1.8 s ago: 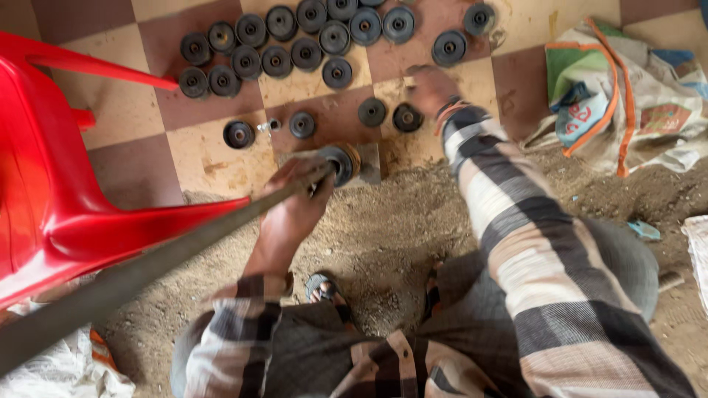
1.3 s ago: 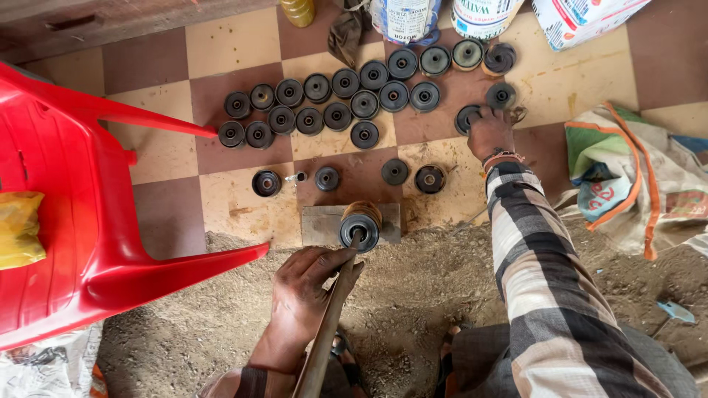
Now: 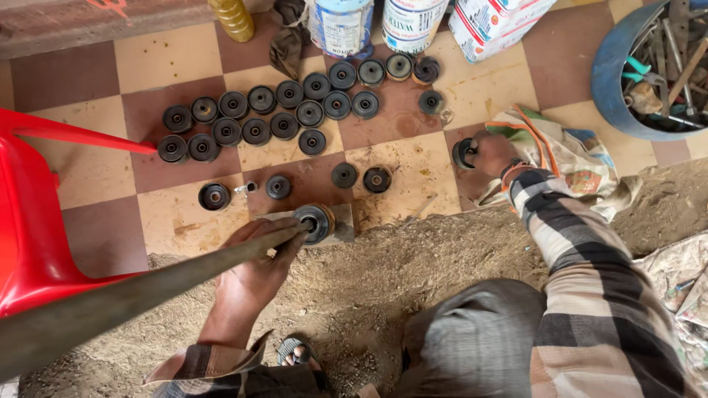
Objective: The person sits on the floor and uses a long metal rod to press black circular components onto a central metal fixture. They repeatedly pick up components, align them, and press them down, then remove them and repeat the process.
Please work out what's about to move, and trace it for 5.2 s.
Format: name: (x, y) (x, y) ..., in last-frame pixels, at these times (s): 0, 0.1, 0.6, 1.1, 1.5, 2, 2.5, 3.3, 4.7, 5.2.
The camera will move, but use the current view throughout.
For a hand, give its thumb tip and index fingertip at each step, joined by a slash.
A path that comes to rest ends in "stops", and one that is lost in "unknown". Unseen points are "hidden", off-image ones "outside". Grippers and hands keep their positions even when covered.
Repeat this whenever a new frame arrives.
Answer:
long metal rod: (160, 282) (168, 274) (180, 275) (178, 275) (178, 256) (173, 239) (182, 225) (173, 99) (306, 113) (310, 122)
flat black impeller disc: hidden hidden hidden (452, 177) (484, 164) (505, 163) (525, 133) (500, 88) hidden hidden
black cup-shaped housing with metal rim: (467, 154) (464, 167) (453, 197) (450, 191) stops
left hand: (303, 237)/(299, 222) (301, 236)/(296, 223) (299, 239)/(294, 224) (296, 239)/(292, 224) (297, 234)/(289, 220) (300, 230)/(292, 217) (299, 227)/(289, 212) (302, 217)/(290, 203) (311, 214)/(289, 229) (311, 216)/(297, 207)
right hand: (456, 154)/(466, 138) (457, 155)/(465, 147) (447, 197)/(449, 180) (444, 174)/(445, 162) (516, 169)/(490, 150) (545, 169)/(502, 140) (548, 144)/(523, 125) (522, 108)/(514, 90) unknown

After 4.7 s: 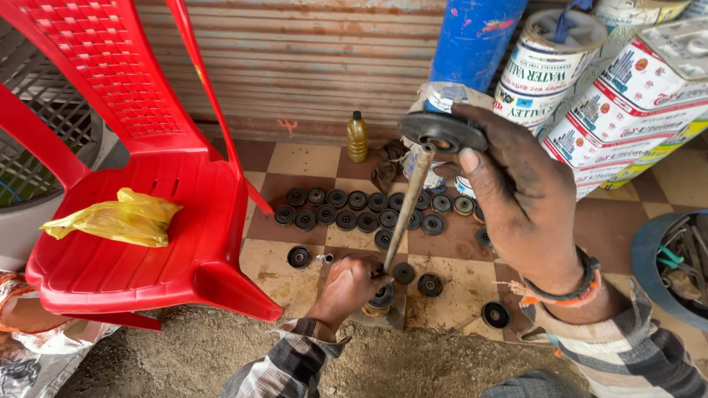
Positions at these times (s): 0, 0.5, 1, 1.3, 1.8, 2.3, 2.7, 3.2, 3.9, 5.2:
long metal rod: (406, 210) (409, 215) (406, 216) (405, 220) (399, 225) (394, 229) (391, 239) (392, 242) (414, 197) (324, 230)
flat black impeller disc: (441, 133) (434, 149) (427, 159) (427, 159) (417, 172) (402, 195) (400, 206) (401, 214) (389, 265) (381, 291)
left hand: (387, 280)/(366, 287) (390, 279)/(380, 270) (390, 279)/(380, 274) (390, 280)/(378, 277) (388, 281)/(379, 273) (387, 281)/(369, 281) (387, 282)/(377, 275) (388, 282)/(377, 276) (338, 238)/(338, 223) (386, 278)/(383, 269)
right hand: (464, 156)/(463, 114) (468, 180)/(412, 159) (459, 207)/(502, 125) (436, 201)/(512, 80) (418, 219)/(461, 127) (417, 237)/(415, 198) (408, 252)/(411, 215) (403, 253)/(447, 195) (389, 288)/(401, 227) (493, 292)/(496, 291)

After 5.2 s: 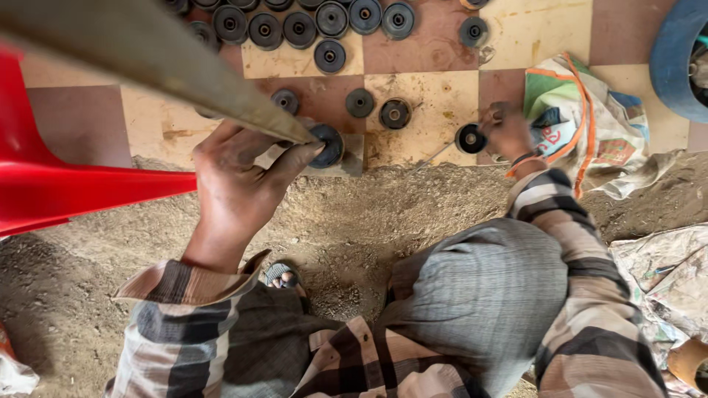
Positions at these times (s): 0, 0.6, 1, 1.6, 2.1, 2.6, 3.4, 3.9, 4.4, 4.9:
long metal rod: (166, 72) (161, 120) (166, 42) (178, 45) (207, 95) (218, 137) (220, 121) (213, 84) outside outside
black cup-shaped housing with metal rim: (470, 138) (498, 98) (487, 171) (573, 188) (585, 191) (581, 126) (505, 159) (488, 177) (579, 134) (492, 144)
white woven sack with orange straps: (586, 127) (586, 127) (586, 127) (586, 127) (586, 127) (602, 129) (606, 145) (617, 146) stops
left hand: (314, 144)/(306, 130) (314, 152)/(308, 135) (311, 150)/(303, 125) (305, 138)/(294, 114) (296, 142)/(288, 115) (285, 148)/(272, 125) (307, 146)/(302, 123) (314, 139)/(308, 117) (310, 109)/(315, 88) (324, 113)/(328, 93)
right hand: (474, 114)/(476, 112) (507, 101)/(501, 65) (476, 177)/(479, 148) (632, 185)/(565, 146) (638, 197)/(592, 149) (557, 103)/(614, 78) (488, 161)/(492, 140) (479, 174)/(484, 152) (658, 118)/(555, 50) (566, 151)/(501, 66)

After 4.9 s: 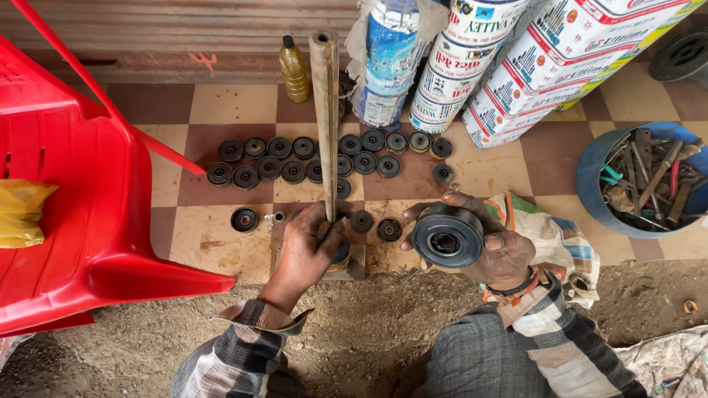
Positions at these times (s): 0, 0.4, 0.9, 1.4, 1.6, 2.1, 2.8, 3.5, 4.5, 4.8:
long metal rod: (327, 138) (353, 152) (353, 155) (347, 154) (344, 153) (345, 153) (359, 151) (379, 166) (361, 150) (339, 162)
black cup-shaped housing with metal rim: (447, 237) (429, 244) (425, 238) (441, 217) (443, 202) (457, 193) (475, 197) (423, 199) (385, 195) (374, 238)
left hand: (342, 223)/(345, 211) (343, 233)/(345, 219) (343, 237)/(346, 220) (343, 235)/(345, 220) (343, 234)/(345, 220) (345, 234)/(349, 217) (345, 237)/(347, 217) (354, 241)/(360, 232) (340, 226)/(350, 217) (330, 224)/(341, 210)
right hand: (494, 242)/(448, 196) (475, 263)/(438, 225) (463, 257)/(428, 210) (487, 206)/(428, 189) (485, 202)/(447, 171) (503, 200)/(447, 183) (525, 217)/(458, 156) (449, 230)/(421, 153) (378, 210)/(385, 185) (377, 212)/(372, 217)

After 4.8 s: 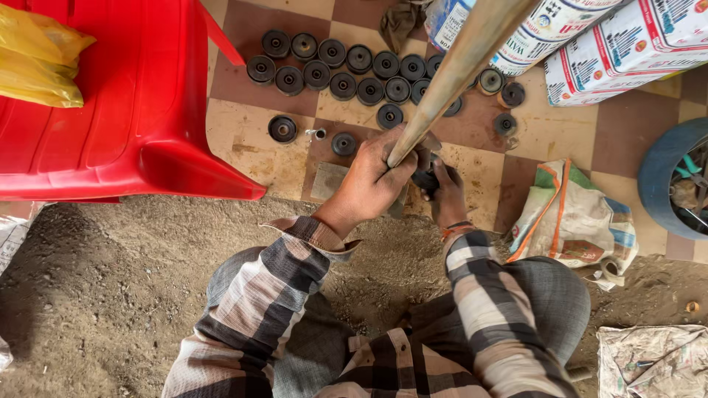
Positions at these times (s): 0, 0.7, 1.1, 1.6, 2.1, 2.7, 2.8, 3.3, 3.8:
long metal rod: (448, 83) (478, 105) (452, 115) (463, 95) (483, 93) (489, 112) (469, 128) (536, 62) (546, 113)
black cup-shaped housing with metal rim: (426, 179) (412, 219) (417, 213) (493, 229) (504, 205) outside outside (436, 146) (398, 198)
left hand: (414, 157)/(431, 144) (421, 164)/(438, 149) (422, 172)/(418, 133) (426, 153)/(442, 146) (428, 162)/(444, 151) (438, 166)/(440, 168) (438, 166)/(445, 163) (378, 148)/(412, 115) (444, 177)/(444, 159)
right hand: (439, 152)/(427, 157) (414, 208)/(422, 201) (433, 228)/(428, 227) (508, 237)/(463, 203) (548, 217)/(507, 173) unknown

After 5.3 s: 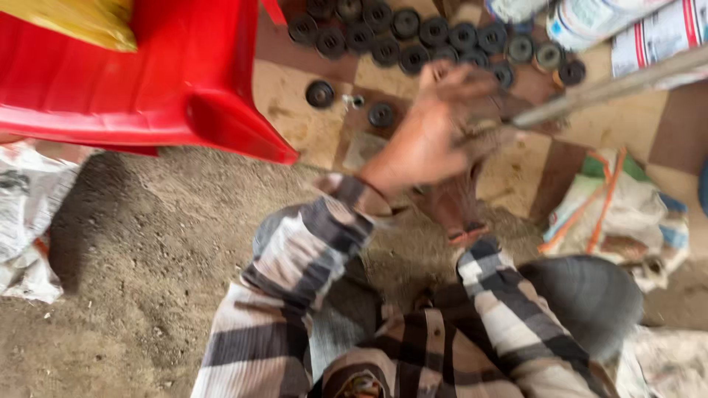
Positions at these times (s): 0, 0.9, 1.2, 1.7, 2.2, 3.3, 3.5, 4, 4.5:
long metal rod: (586, 97) (570, 99) (544, 106) (481, 109) (322, 68) (318, 85) (321, 85) (324, 88) (346, 73)
black cup-shaped housing with metal rim: hidden (431, 170) (424, 155) (429, 158) stops
left hand: (513, 138)/(520, 107) (500, 147)/(503, 123) (488, 151)/(492, 132) (450, 151)/(451, 117) (408, 165)/(406, 137) (411, 157)/(410, 126) (415, 159)/(414, 125) (419, 160)/(417, 128) (426, 160)/(425, 143)
right hand: (404, 191)/(436, 141) (407, 177)/(441, 122) (407, 179)/(436, 134) (435, 171)/(437, 145) (422, 166)/(430, 140) (413, 162)/(425, 139) (417, 162)/(426, 138) (413, 162)/(423, 137) (424, 169)/(428, 109)

